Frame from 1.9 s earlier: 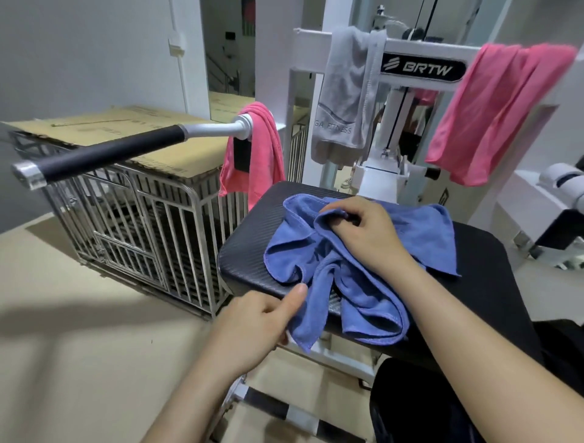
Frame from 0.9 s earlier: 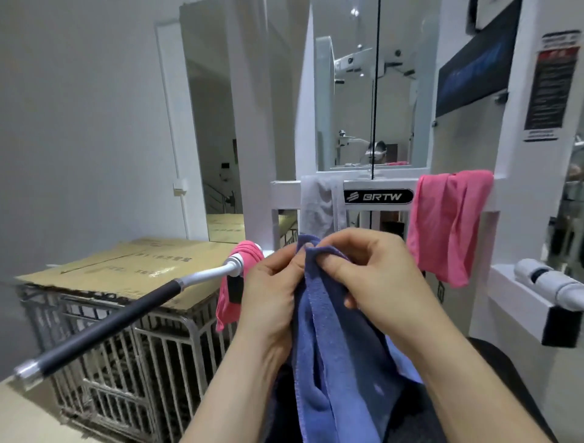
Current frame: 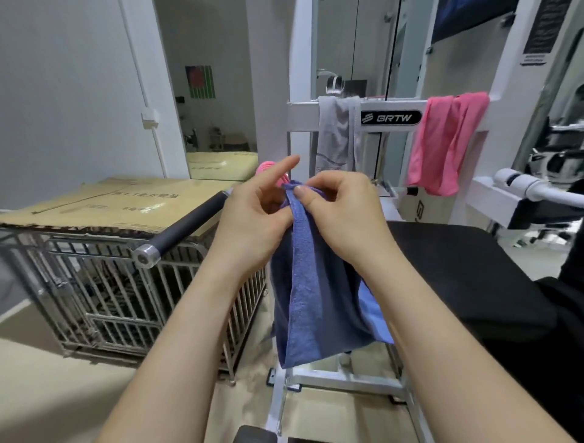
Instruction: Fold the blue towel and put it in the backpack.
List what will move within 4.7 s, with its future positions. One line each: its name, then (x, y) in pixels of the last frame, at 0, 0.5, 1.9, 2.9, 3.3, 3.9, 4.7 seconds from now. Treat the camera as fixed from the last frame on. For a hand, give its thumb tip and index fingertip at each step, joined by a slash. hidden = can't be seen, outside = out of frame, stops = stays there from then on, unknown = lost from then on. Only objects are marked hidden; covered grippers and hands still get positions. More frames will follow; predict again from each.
blue towel: (319, 292) (336, 258) (384, 278) (396, 238) (377, 246) (388, 254) (389, 254)
left hand: (300, 202)/(300, 154) (269, 280)/(263, 269) (306, 207)/(315, 202) (336, 265)/(350, 250) (308, 281)/(333, 275) (322, 281)/(343, 282) (325, 284)/(339, 278)
right hand: (296, 185)/(294, 193) (413, 158)/(415, 164) (435, 195)/(440, 200) (384, 289)/(367, 261) (438, 277)/(420, 275) (475, 285)/(469, 272) (464, 301)/(461, 297)

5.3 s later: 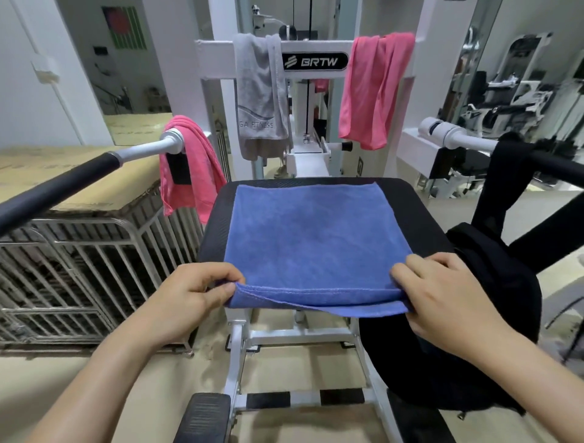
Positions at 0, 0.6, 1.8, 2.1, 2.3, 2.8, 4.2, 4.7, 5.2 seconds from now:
blue towel: (315, 245) (313, 212) (303, 202) (285, 221) (276, 201) (283, 213) (283, 249) (280, 226) (287, 192)
left hand: (243, 286)/(249, 294) (235, 176)/(249, 175) (250, 207)/(251, 191) (243, 235)/(247, 219) (263, 262)/(263, 252) (228, 263)/(248, 255) (258, 311)/(258, 294) (260, 253)/(259, 245) (264, 174)/(259, 192)
right hand: (417, 298)/(409, 297) (370, 175)/(369, 188) (343, 136)/(338, 134) (264, 186)/(259, 166) (283, 258)/(283, 243) (336, 255)/(333, 252) (317, 286)/(302, 280) (314, 233)/(310, 233) (310, 180)/(307, 163)

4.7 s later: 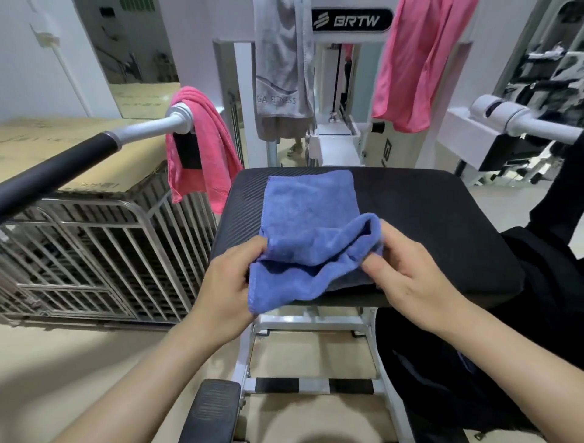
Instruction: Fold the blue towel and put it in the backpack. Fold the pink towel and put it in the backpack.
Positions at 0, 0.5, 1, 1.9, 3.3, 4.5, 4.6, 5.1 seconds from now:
blue towel: (312, 236) (320, 182) (314, 200) (302, 234) (552, 395) (442, 371) (446, 371) (561, 379)
black backpack: (493, 343) (493, 343) (493, 343) (493, 343) (498, 325) outside outside (542, 340)
left hand: (287, 269)/(283, 255) (291, 164)/(283, 185) (293, 201)/(276, 180) (287, 213)/(264, 198) (398, 353)/(378, 353) (531, 435)/(541, 424) (520, 422)/(528, 415) (410, 388)/(417, 375)
right hand: (358, 250)/(350, 247) (348, 174)/(345, 152) (340, 177)/(322, 159) (314, 219)/(331, 172) (556, 395)/(551, 395) (421, 403)/(406, 370) (439, 410)/(429, 380) (518, 375)/(500, 371)

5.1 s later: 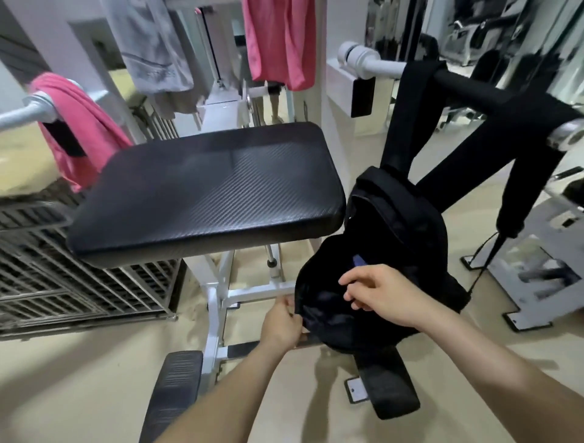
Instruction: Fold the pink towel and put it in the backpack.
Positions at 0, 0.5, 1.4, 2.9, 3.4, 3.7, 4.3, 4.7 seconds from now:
pink towel: (87, 132) (87, 132) (113, 142) (95, 272) (158, 326) (144, 263) (128, 337) (180, 262)
black backpack: (383, 256) (349, 272) stops
left hand: (291, 317)/(294, 305) (184, 232)/(206, 227) (24, 125)/(30, 107) outside (55, 247)/(60, 240) outside outside (3, 241)/outside
right hand: (350, 286)/(337, 285) (219, 195)/(199, 177) (14, 94)/(26, 97) outside (94, 248)/(88, 224) (86, 189)/(78, 178) outside (202, 190)/(214, 201)

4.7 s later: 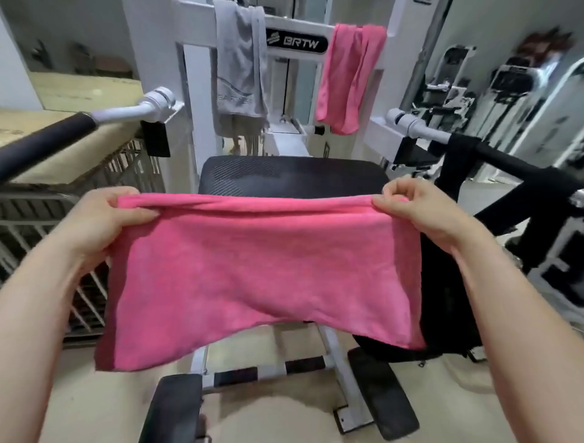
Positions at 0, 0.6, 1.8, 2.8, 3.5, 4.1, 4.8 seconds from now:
pink towel: (265, 265) (292, 178) (303, 178) (264, 182) (326, 182) (362, 200) (312, 217)
left hand: (162, 221)/(154, 217) (228, 144)/(215, 122) (208, 204)/(202, 211) (144, 185)/(138, 156) (360, 230)/(347, 219) (349, 182)/(359, 174) (252, 138)/(242, 155)
right hand: (368, 199)/(382, 208) (340, 148)/(347, 128) (266, 211)/(260, 191) (228, 218)/(228, 212) (392, 230)/(372, 218) (399, 205)/(393, 206) (290, 146)/(290, 148)

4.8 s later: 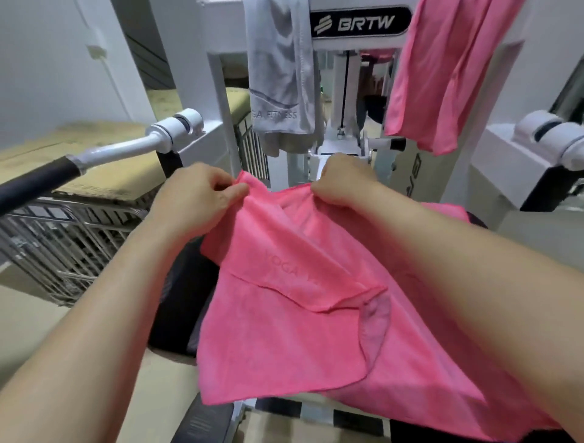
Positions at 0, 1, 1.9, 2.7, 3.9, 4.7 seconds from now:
pink towel: (338, 297) (372, 300) (385, 304) (396, 319) (364, 306) (323, 261)
left hand: (247, 183)/(231, 207) (424, 208)/(413, 196) (486, 401)/(470, 363) (505, 290)/(485, 295) (321, 195)/(298, 197) (236, 209)/(210, 224)
right hand: (322, 184)/(325, 186) (414, 257)/(378, 239) (506, 372)/(540, 259) (529, 287)/(509, 284) (459, 215)/(444, 204) (329, 133)/(322, 129)

